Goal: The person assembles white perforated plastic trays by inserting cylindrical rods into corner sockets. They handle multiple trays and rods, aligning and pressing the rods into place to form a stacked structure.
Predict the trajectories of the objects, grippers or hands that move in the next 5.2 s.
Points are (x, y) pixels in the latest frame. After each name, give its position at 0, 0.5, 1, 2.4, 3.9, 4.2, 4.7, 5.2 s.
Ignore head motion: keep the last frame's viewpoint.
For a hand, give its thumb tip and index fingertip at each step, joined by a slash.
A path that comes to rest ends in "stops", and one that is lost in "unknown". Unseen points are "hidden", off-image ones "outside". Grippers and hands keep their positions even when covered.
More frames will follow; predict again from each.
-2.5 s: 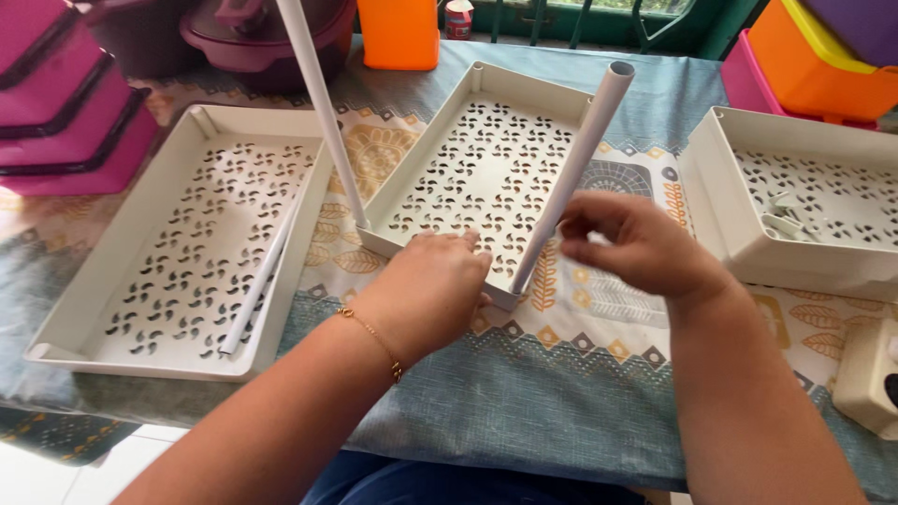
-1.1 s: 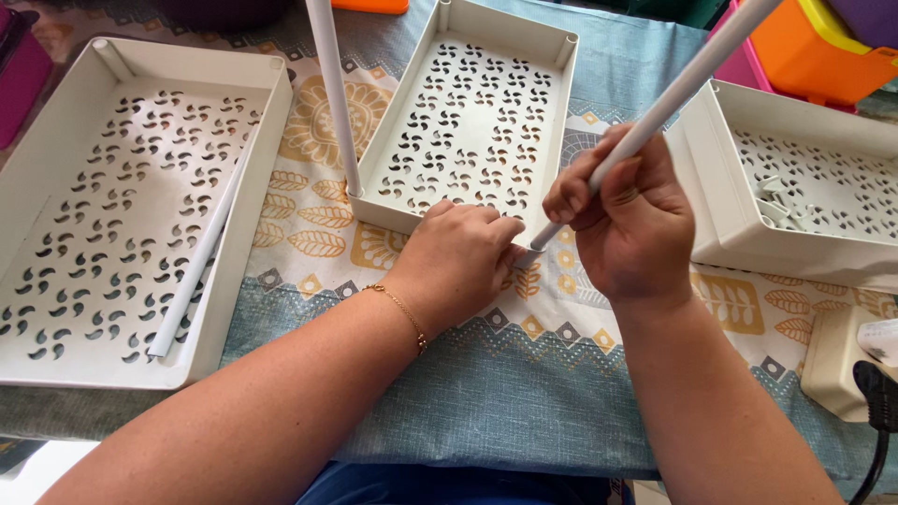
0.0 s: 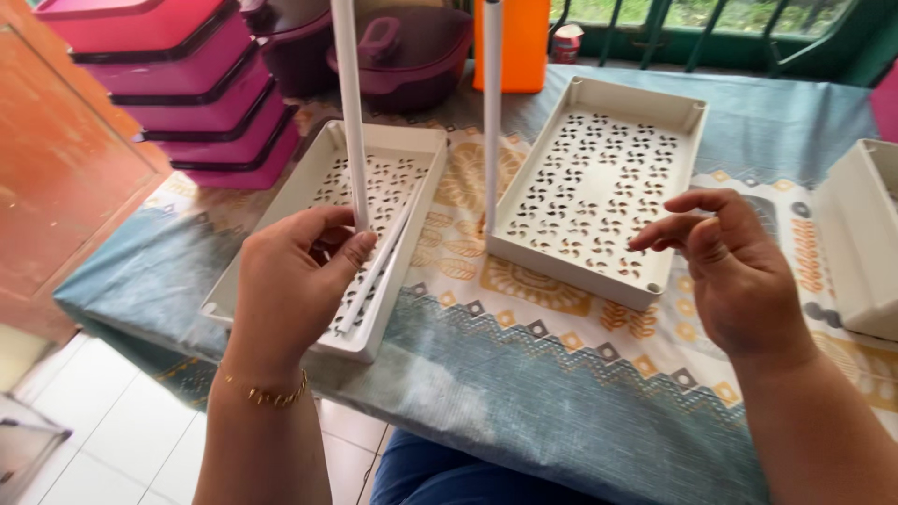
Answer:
white perforated plastic tray: (600, 185) (600, 185) (603, 191) (644, 198) (644, 195) (646, 197) stops
white cylindrical rod: (351, 119) (382, 245) (384, 248) (334, 234) stops
white cylindrical rod: (492, 115) (492, 115) (492, 115) (742, 198) (713, 197) (719, 202) (700, 193) (707, 187)
left hand: (375, 239)/(367, 217) (350, 297)/(340, 288) (352, 268)/(343, 273) (631, 331)/(634, 316) (624, 323)/(634, 304) (626, 328)/(627, 310) (633, 329)/(638, 309) (636, 327)/(635, 307)
right hand: (709, 222)/(669, 210) (683, 226)/(662, 220) (608, 288)/(610, 266) (729, 242)/(679, 268) (690, 244)/(642, 259) (703, 246)/(657, 264) (696, 238)/(651, 250) (693, 237)/(649, 244)

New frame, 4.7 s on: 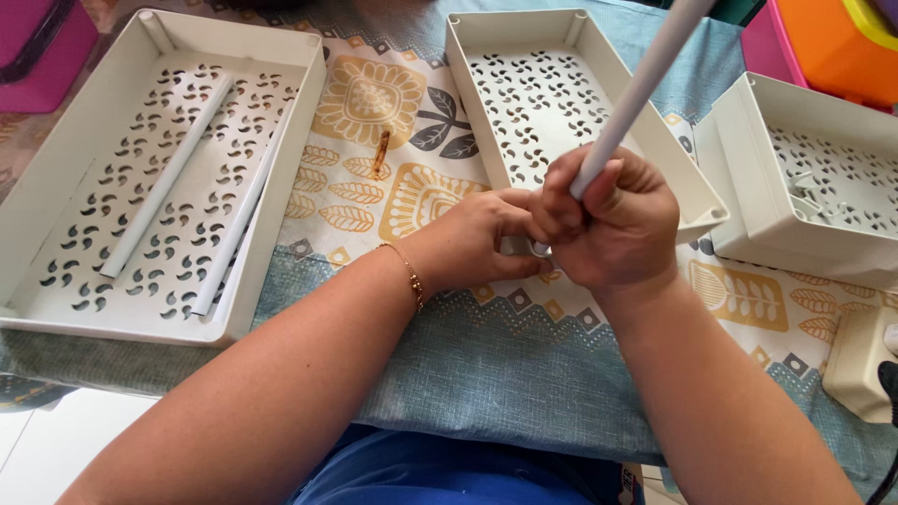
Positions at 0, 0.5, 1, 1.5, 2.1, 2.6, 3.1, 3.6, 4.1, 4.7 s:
white perforated plastic tray: (564, 126) (565, 125) (560, 124) (572, 129) (594, 144) (559, 122) (553, 134) (569, 136) (588, 137) (590, 139)
white cylindrical rod: (624, 115) (631, 108) (630, 106) (644, 110) (688, 119) (633, 83) (617, 106) (540, 109) (520, 88) (513, 82)
left hand: (543, 272)/(548, 251) (546, 270)/(545, 249) (547, 263)/(549, 239) (549, 272)/(561, 249) (545, 289)/(553, 266) (537, 262)/(531, 244) (528, 265)/(527, 244) (531, 197)/(563, 168) (537, 175)/(545, 184) (539, 150)/(542, 174)
right hand: (617, 171)/(568, 186) (613, 170)/(565, 179) (607, 169)/(579, 167) (631, 165)/(581, 196) (631, 194)/(608, 230) (623, 165)/(580, 162) (593, 183)/(553, 153) (553, 253)/(543, 242) (555, 244)/(541, 239) (552, 245)/(540, 244)

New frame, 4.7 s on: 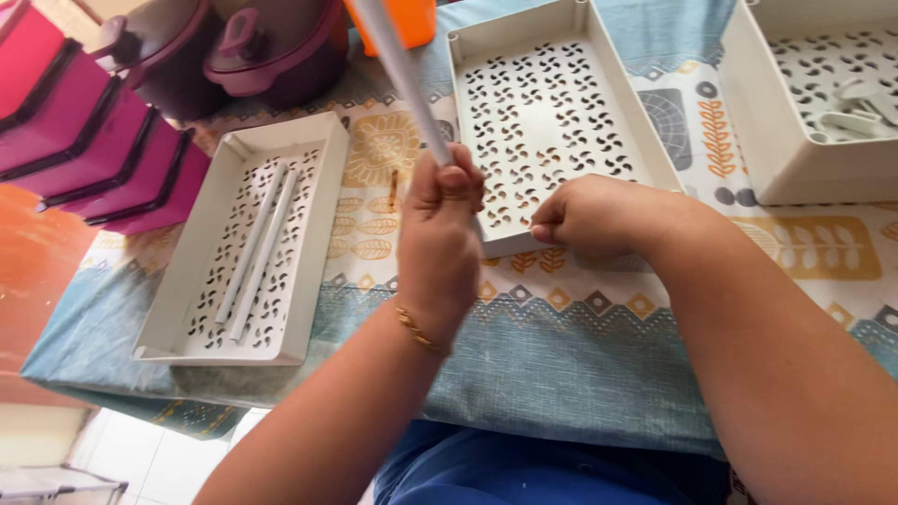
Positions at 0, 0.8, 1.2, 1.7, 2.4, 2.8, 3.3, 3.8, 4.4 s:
white perforated plastic tray: (550, 126) (559, 118) (553, 128) (552, 126) (534, 107) (525, 114) stops
white cylindrical rod: (421, 112) (443, 108) (456, 111) (456, 118) (521, 87) (533, 87) (504, 103) (521, 87) (523, 94)
left hand: (457, 162)/(477, 178) (480, 185)/(493, 185) (489, 186)/(499, 201) (493, 202)/(499, 191) (522, 252)/(516, 232) (527, 258)/(525, 241) (531, 260)/(530, 238) (528, 252)/(520, 234) (526, 252)/(519, 234)
right hand: (538, 235)/(533, 237) (542, 238)/(542, 246) (546, 240)/(541, 244) (546, 239)/(547, 248) (503, 166)/(488, 181) (525, 168)/(511, 204) (520, 163)/(498, 186) (513, 171)/(498, 171) (518, 168)/(497, 180)

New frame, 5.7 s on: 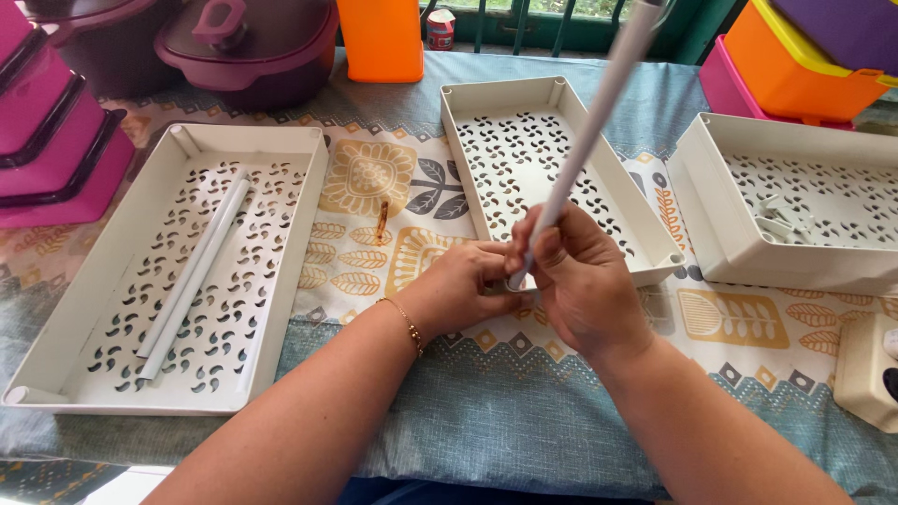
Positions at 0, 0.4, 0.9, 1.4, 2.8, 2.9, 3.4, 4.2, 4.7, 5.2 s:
white perforated plastic tray: (547, 182) (559, 187) (558, 191) (553, 202) (553, 202) (553, 202) (554, 207) (551, 208) (588, 225) (584, 298)
white perforated plastic tray: (185, 269) (185, 269) (185, 269) (185, 269) (185, 269) (185, 269) (184, 267) (356, 181) (506, 127) (540, 158)
white cylindrical rod: (582, 147) (597, 143) (588, 132) (641, 126) (176, 235) (162, 278) (162, 278) hidden hidden hidden
left hand: (525, 304)/(525, 283) (529, 310)/(521, 294) (523, 313)/(514, 300) (515, 296)/(498, 284) (232, 278)/(197, 294) (252, 292)/(216, 303) (237, 426)/(221, 399) (428, 351)/(431, 320) (565, 252)/(567, 240) (601, 280)/(604, 274)
right hand: (556, 232)/(529, 234) (575, 225)/(529, 230) (568, 216)/(527, 230) (595, 203)/(576, 194) (502, 264)/(495, 263) (507, 259)/(502, 256) (592, 213)/(611, 201) (621, 228)/(617, 204) (630, 227)/(616, 192) (629, 213)/(613, 192)

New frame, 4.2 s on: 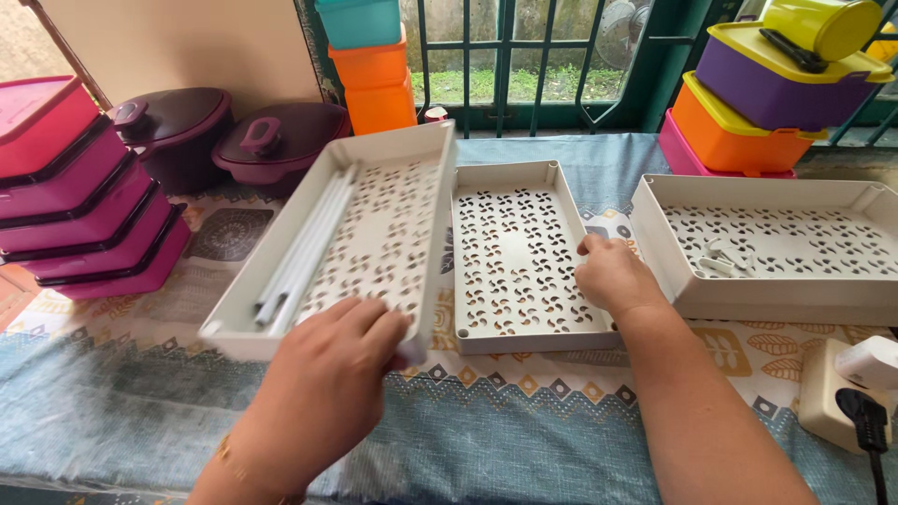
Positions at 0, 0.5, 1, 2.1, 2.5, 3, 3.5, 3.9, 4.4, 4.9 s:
white perforated plastic tray: (525, 255) (556, 268) (563, 333) (524, 335) (507, 335) (509, 338) (477, 353) (368, 396) (230, 435) (166, 446)
white perforated plastic tray: (351, 241) (468, 195) (503, 215) (512, 230) (506, 232) (508, 235) (471, 246) (364, 279) (244, 304) (180, 314)
left hand: (398, 360)/(398, 335) (511, 285)/(512, 275) (553, 308)/(555, 304) (543, 258)/(527, 221) (440, 235)/(452, 245) (445, 248)/(457, 253) (403, 267)/(417, 268) (291, 301)/(312, 294) (145, 336)/(173, 331) (80, 342)/(112, 333)
right hand: (587, 269)/(584, 249) (592, 267)/(580, 238) (594, 256)/(581, 239) (580, 217)/(575, 247) (574, 234)/(565, 245) (577, 246)/(566, 249) (538, 260)/(531, 251) (439, 303)/(443, 277) (300, 345)/(315, 304) (235, 357)/(264, 307)

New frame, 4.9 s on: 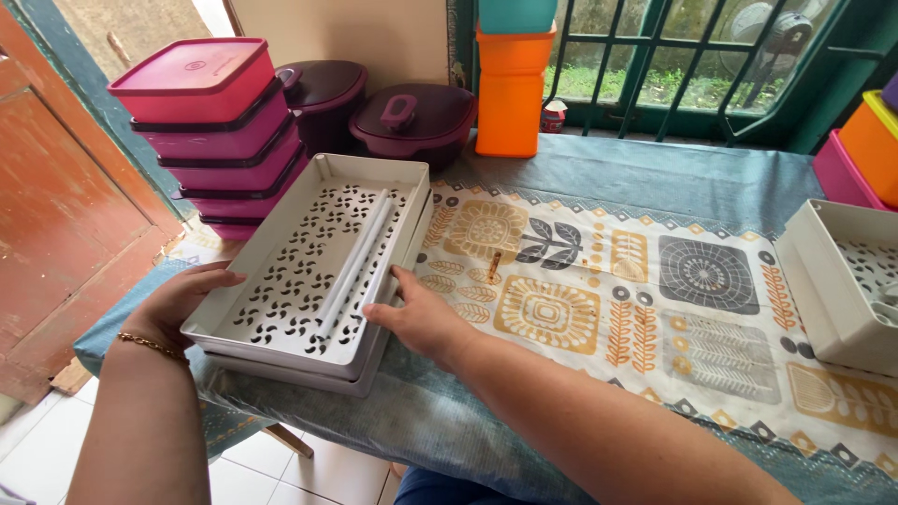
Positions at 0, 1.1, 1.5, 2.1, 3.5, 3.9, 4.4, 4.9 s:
white perforated plastic tray: (292, 379) (404, 291) stops
white perforated plastic tray: (316, 264) (352, 260) stops
white perforated tray with small clips: (849, 281) outside outside (845, 230) (588, 219) (577, 204) (604, 196) (603, 191)
white perforated plastic tray: (835, 362) (835, 362) (835, 362) (835, 362) outside (840, 300) (716, 306) (656, 314)
left hand: (237, 274)/(256, 271) (764, 306)/(762, 285) (674, 285)/(674, 277) (614, 235)/(594, 231) (495, 210)/(496, 212) (488, 205)/(483, 199) (517, 216)/(507, 198) (549, 245)/(539, 241)
right hand: (369, 311)/(390, 270) (837, 278)/(863, 269) (840, 275)/(829, 271) (677, 319)/(669, 316) (805, 296)/(804, 281) (695, 303)/(694, 300) (578, 348)/(581, 336) (760, 265)/(785, 242)

